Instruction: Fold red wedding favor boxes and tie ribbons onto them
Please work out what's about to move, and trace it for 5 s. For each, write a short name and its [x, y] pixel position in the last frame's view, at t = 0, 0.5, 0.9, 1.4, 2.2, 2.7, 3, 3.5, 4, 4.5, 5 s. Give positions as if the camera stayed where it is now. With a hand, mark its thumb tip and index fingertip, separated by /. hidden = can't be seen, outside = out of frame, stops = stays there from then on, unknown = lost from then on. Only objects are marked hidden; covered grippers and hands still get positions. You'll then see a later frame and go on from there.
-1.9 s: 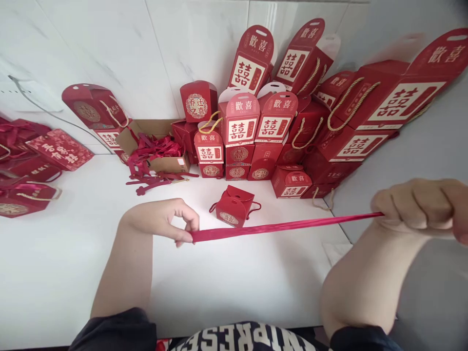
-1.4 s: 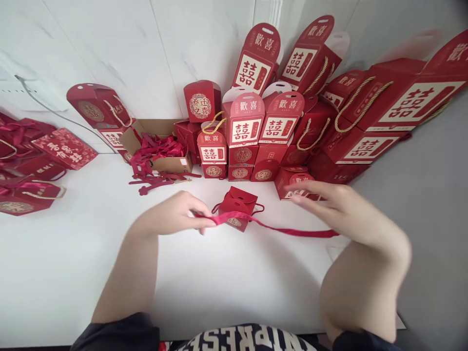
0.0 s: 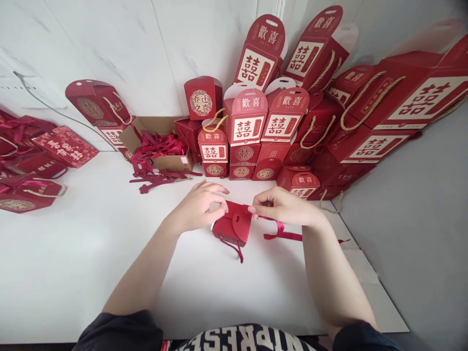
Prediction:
red satin ribbon: [279, 231] [269, 237] [272, 236] [269, 236] [257, 231] [260, 230] [260, 229] [293, 237] [251, 221] [242, 217] [242, 217]
left hand: [219, 206]/[225, 216] [228, 220]/[229, 213] [236, 218]/[236, 217] [237, 215]/[241, 216] [229, 195]/[235, 189] [218, 211]/[216, 213] [216, 213]/[221, 211] [221, 208]/[222, 212] [204, 192]/[205, 195] [174, 175]/[178, 174] [179, 177]/[184, 181]
right hand: [251, 209]/[256, 221] [247, 215]/[254, 228] [248, 212]/[259, 225] [246, 214]/[254, 228] [236, 205]/[235, 203] [231, 204]/[237, 214] [233, 198]/[237, 207] [228, 201]/[230, 209] [239, 199]/[238, 203] [261, 223]/[259, 219] [291, 214]/[287, 211]

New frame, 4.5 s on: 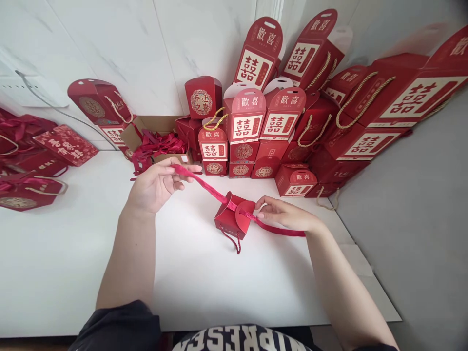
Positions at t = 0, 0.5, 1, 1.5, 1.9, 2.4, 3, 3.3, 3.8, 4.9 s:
small red favor box with cord handles: [234, 216] [238, 221] [251, 221] [253, 214] [253, 214] [253, 214] [253, 214] [253, 214] [260, 226] [278, 222]
red satin ribbon: [241, 212] [242, 211] [261, 211] [265, 195] [265, 195] [265, 196] [268, 195] [282, 189] [288, 190] [323, 177]
left hand: [176, 171]/[180, 169] [182, 171]/[186, 175] [192, 161]/[195, 161] [263, 179]/[256, 179] [266, 181]/[257, 179] [266, 180]/[262, 180] [273, 182]/[266, 184] [267, 187]/[269, 170] [259, 236]/[271, 206] [283, 223]/[280, 211]
right hand: [259, 218]/[258, 214] [288, 209]/[285, 207] [356, 168]/[370, 159] [264, 184]/[268, 172] [267, 182]/[276, 177] [267, 188]/[275, 184] [272, 178]/[270, 183] [294, 167]/[293, 177] [316, 150]/[313, 164] [356, 136]/[359, 154]

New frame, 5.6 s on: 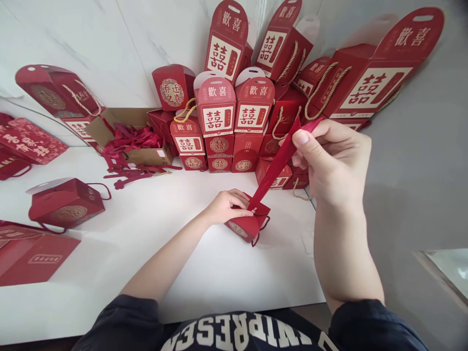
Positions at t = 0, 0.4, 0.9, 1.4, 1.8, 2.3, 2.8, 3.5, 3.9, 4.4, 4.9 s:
small red favor box with cord handles: [247, 216] [233, 214] [234, 214] [237, 220] [239, 219] [239, 217] [239, 223] [236, 223] [241, 225] stops
red satin ribbon: [276, 168] [264, 168] [238, 199] [241, 201] [248, 204] [236, 217] [234, 225] [233, 230] [250, 226] [249, 231] [249, 230]
left hand: [255, 216]/[255, 214] [241, 213]/[237, 215] [240, 212]/[235, 214] [243, 220]/[244, 217] [243, 217]/[242, 217] [245, 216]/[240, 221] [243, 221]/[238, 225] [241, 223]/[241, 225] [237, 216]/[236, 221] stops
right hand: [296, 133]/[298, 149] [296, 127]/[292, 143] [246, 202]/[242, 207] [237, 206]/[241, 206] [265, 198]/[264, 204] [218, 249]/[218, 257] [241, 207]/[248, 213] [249, 239]/[245, 239] [246, 210]/[241, 210] [245, 219]/[242, 222] [245, 216]/[242, 220]

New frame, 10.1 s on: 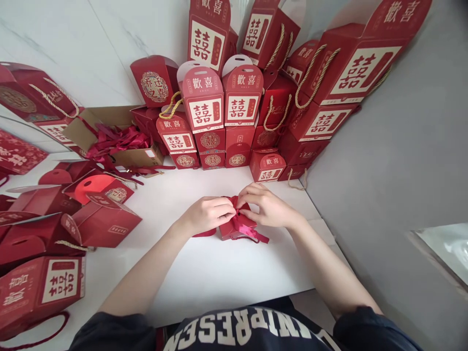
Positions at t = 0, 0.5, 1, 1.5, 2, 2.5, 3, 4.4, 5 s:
red satin ribbon: [244, 224] [245, 226] [245, 225] [244, 222] [239, 222] [243, 210] [240, 212] [234, 212] [234, 216]
left hand: [232, 213]/[235, 215] [232, 213]/[235, 216] [232, 213]/[234, 216] [232, 212]/[234, 216] [232, 213]/[234, 217] [232, 214]/[235, 217] [232, 214]/[237, 215] [215, 217]/[211, 227] [209, 222]/[200, 230]
right hand: [243, 211]/[238, 210] [242, 206]/[239, 211] [244, 211]/[243, 212] [247, 208]/[245, 207] [241, 208]/[238, 205] [268, 205]/[259, 185] [245, 205]/[243, 192] [248, 205]/[245, 197] [257, 207]/[255, 198]

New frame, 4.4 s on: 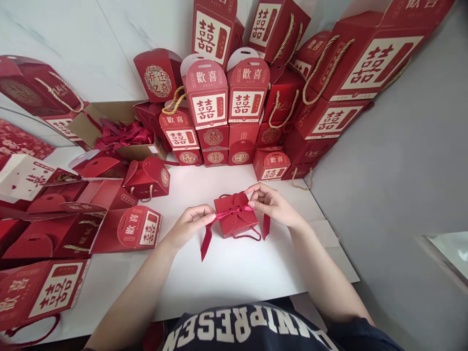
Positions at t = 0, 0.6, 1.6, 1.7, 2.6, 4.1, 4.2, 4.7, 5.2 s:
red satin ribbon: [235, 210] [235, 214] [238, 218] [238, 217] [243, 207] [247, 209] [250, 212] [242, 213] [243, 214]
left hand: [216, 215]/[211, 225] [210, 220]/[201, 227] [222, 220]/[219, 223] [219, 224]/[216, 228] [244, 203]/[245, 205] [235, 209]/[229, 211] [228, 208]/[222, 210] [235, 224]/[225, 230] [238, 232]/[228, 242]
right hand: [250, 203]/[247, 195] [259, 205]/[257, 196] [255, 214]/[259, 221] [256, 214]/[261, 221] [265, 205]/[266, 213] [254, 201]/[252, 200] [264, 198]/[260, 197] [255, 209]/[262, 214] [258, 208]/[267, 217]

